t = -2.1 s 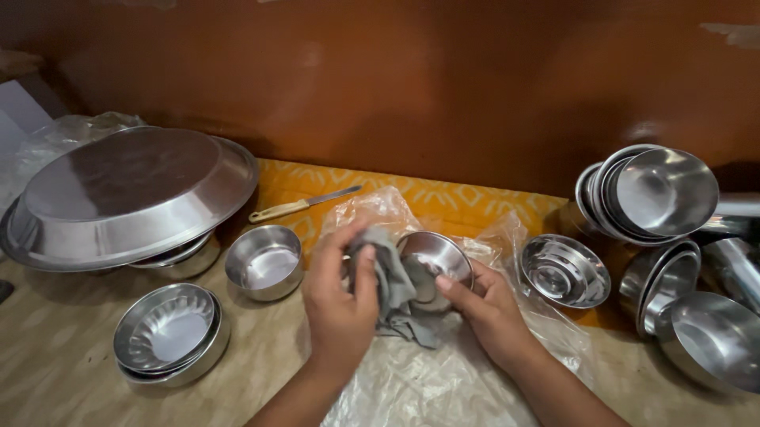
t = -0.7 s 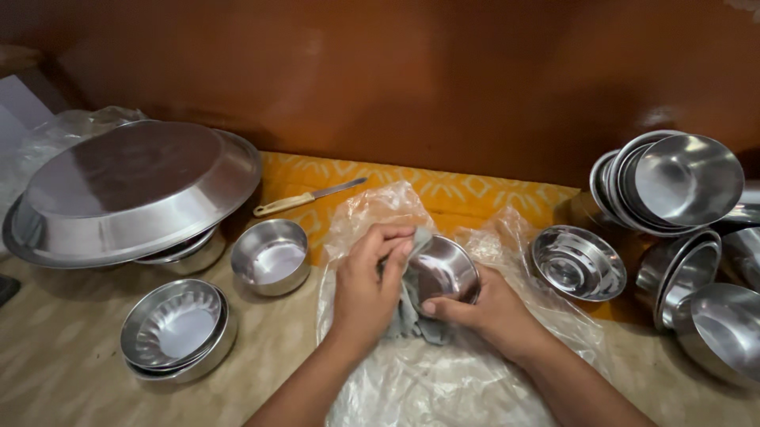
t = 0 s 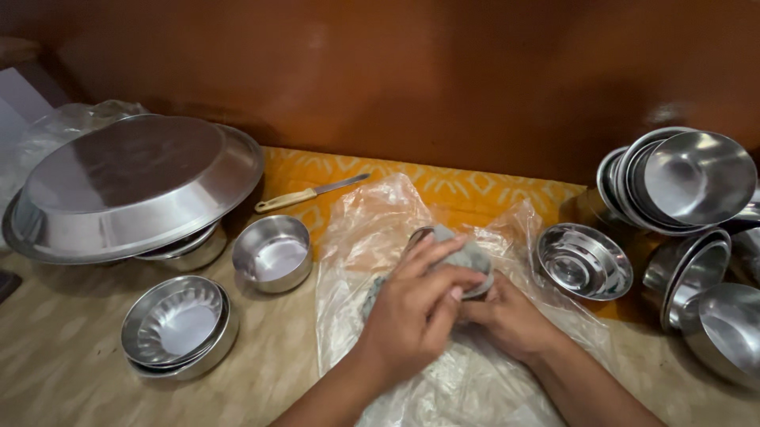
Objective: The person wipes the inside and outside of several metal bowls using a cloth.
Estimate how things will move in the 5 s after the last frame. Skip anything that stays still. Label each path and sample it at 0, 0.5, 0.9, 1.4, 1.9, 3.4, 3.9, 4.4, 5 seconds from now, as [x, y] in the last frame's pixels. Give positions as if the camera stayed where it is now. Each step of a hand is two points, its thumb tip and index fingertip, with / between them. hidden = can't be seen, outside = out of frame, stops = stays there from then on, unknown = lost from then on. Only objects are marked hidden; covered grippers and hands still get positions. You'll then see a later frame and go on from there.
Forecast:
small steel bowl: [449, 267] [453, 276] [446, 261] [449, 278] [443, 268] [460, 257] [433, 283] [475, 238] [470, 260]
grey cloth: [457, 259] [424, 284] [411, 293] [465, 270] [410, 296] [428, 316] [416, 338] [420, 312] [398, 309]
left hand: [453, 294]/[473, 283] [415, 256]/[435, 250] [400, 245]/[413, 226] [447, 290]/[469, 273] [401, 244]/[408, 220] [342, 244]/[406, 241] [342, 243]/[410, 239] [349, 242]/[411, 245] [388, 258]/[388, 247]
right hand: [452, 303]/[441, 278] [441, 315]/[435, 294] [469, 283]/[454, 272] [455, 321]/[435, 301] [453, 318]/[436, 306] [463, 315]/[428, 270] [451, 324]/[423, 282] [477, 285]/[460, 262] [523, 253]/[476, 230]

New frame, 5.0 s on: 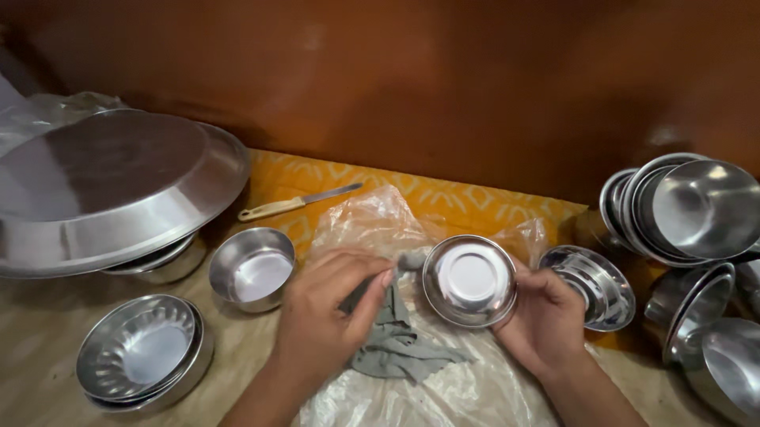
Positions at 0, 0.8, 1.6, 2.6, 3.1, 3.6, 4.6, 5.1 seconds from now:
small steel bowl: [469, 281] [455, 293] [442, 303] [440, 295] [439, 296] [449, 295] [461, 273] [432, 294]
grey cloth: [392, 334] [379, 273] [411, 259] [395, 338] [399, 343] [403, 345] [400, 328] [378, 316]
left hand: [383, 279]/[383, 266] [429, 320]/[432, 302] [404, 293]/[421, 263] [398, 288]/[399, 273] [401, 293]/[400, 280] [408, 296]/[404, 285] [397, 285]/[393, 280] [356, 270]/[357, 265]
right hand: [525, 276]/[475, 249] [490, 303]/[464, 263] [464, 342]/[454, 323] [467, 337]/[452, 310] [468, 339]/[454, 315] [471, 334]/[456, 310] [471, 323]/[455, 285] [433, 347]/[431, 314]

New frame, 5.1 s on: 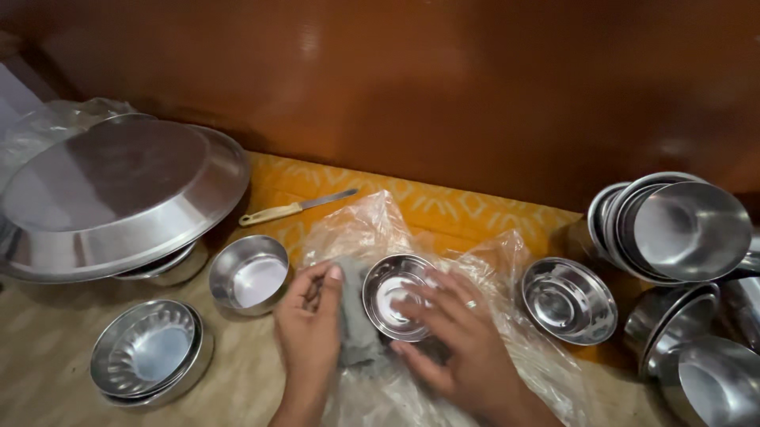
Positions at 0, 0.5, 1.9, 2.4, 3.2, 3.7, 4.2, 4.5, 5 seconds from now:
small steel bowl: [401, 297] [409, 298] [428, 282] [430, 290] [439, 297] [434, 294] [429, 301] [435, 306] [439, 289]
grey cloth: [355, 314] [408, 277] [430, 333] [417, 318] [431, 356] [413, 348] [416, 359] [405, 372] [433, 316]
left hand: [333, 271]/[337, 265] [407, 265]/[402, 250] [470, 345]/[437, 275] [448, 334]/[445, 296] [436, 316]/[450, 289] [427, 302]/[426, 279] [419, 318]/[419, 302] [403, 327]/[396, 311] [449, 370]/[451, 315]
right hand: [400, 347]/[399, 316] [395, 350]/[432, 263] [465, 281]/[439, 287] [453, 291]/[429, 266] [479, 263]/[438, 274] [474, 273]/[439, 278] [472, 272]/[433, 283] [482, 285]/[448, 278] [492, 279]/[460, 267]

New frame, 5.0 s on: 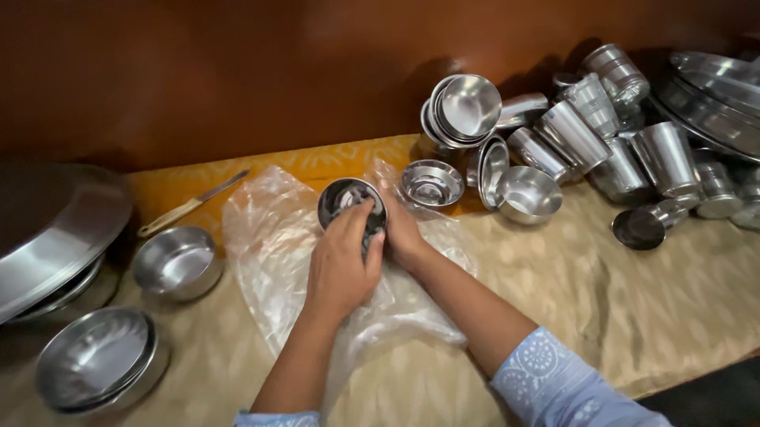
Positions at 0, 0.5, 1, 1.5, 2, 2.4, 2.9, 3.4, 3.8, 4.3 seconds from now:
small steel bowl: [353, 209] [370, 197] [372, 192] [380, 199] [370, 208] [383, 206] [381, 206] [383, 195] [387, 204] [385, 200]
grey cloth: [356, 206] [379, 177] [378, 172] [379, 181] [328, 234] [350, 170] [365, 221] [366, 220] [363, 223] [357, 216]
left hand: [379, 236]/[367, 202] [390, 195]/[386, 192] [426, 224]/[389, 185] [442, 232]/[396, 189] [428, 227]/[391, 216] [332, 157]/[333, 142] [348, 177]/[333, 176] [344, 188]/[331, 188] [346, 191]/[343, 192] [330, 199]/[328, 195]
right hand: [386, 183]/[362, 189] [397, 181]/[367, 186] [396, 178]/[371, 185] [399, 176]/[377, 188] [390, 185]/[372, 194] [390, 180]/[364, 188] [394, 177]/[366, 185] [407, 164]/[363, 178] [416, 174]/[373, 186] [420, 185]/[386, 191]

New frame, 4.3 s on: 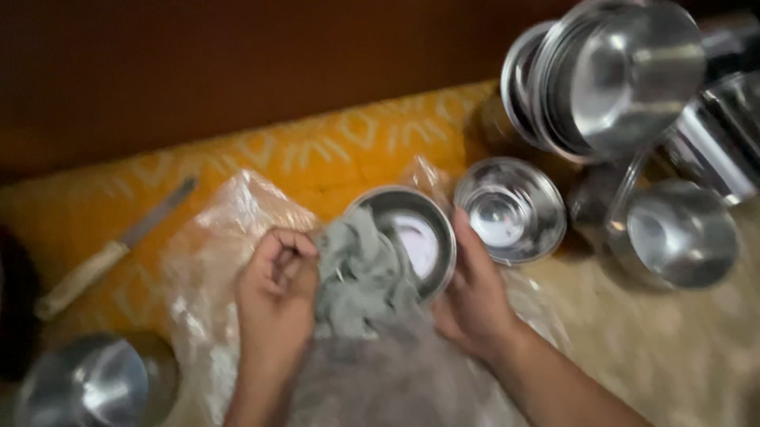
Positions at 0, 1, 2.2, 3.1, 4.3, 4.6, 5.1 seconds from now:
small steel bowl: [406, 242] [432, 253] [412, 269] [411, 287] [406, 283] [413, 290] [405, 284]
grey cloth: [359, 280] [395, 295] [377, 316] [366, 262] [401, 309] [425, 327] [395, 296]
left hand: [316, 251]/[313, 246] [353, 259]/[377, 245] [369, 260]/[357, 256] [348, 256]/[332, 241] [416, 303]/[394, 304] [451, 382]/[431, 312] [439, 360]/[395, 289]
right hand: [464, 223]/[409, 222] [482, 241]/[412, 243] [461, 251]/[403, 236] [465, 257]/[396, 247] [466, 260]/[400, 259] [485, 263]/[421, 286] [456, 264]/[404, 257]

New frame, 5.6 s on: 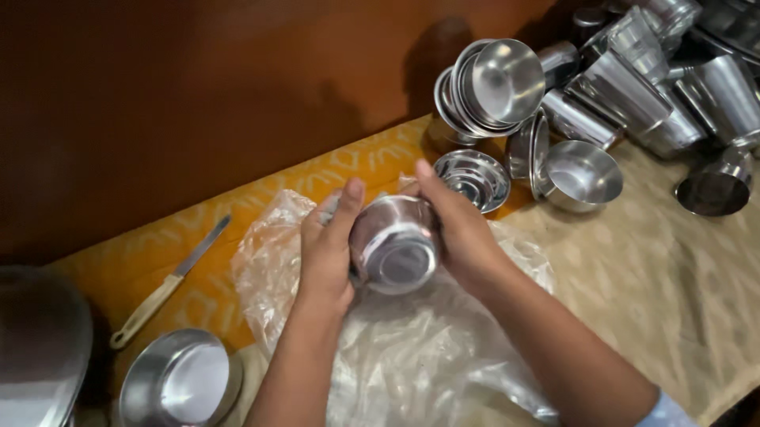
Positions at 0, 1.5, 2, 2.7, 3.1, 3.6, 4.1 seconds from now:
small steel bowl: [395, 243] [379, 224] [383, 223] [394, 198] [392, 201] [386, 214] [388, 216]
grey cloth: [332, 217] [352, 214] [363, 201] [359, 255] [338, 219] [346, 203] hidden
left hand: [354, 189]/[363, 203] [338, 186]/[347, 192] [374, 193]/[369, 174] [336, 193]/[367, 183] [378, 201]/[370, 195] [382, 202]/[383, 199] [366, 190]/[388, 197]
right hand: [432, 181]/[397, 201] [399, 262]/[368, 227] [398, 263]/[376, 239] [385, 259]/[360, 196] [402, 261]/[372, 208] [382, 274]/[364, 229] [380, 264]/[423, 156]

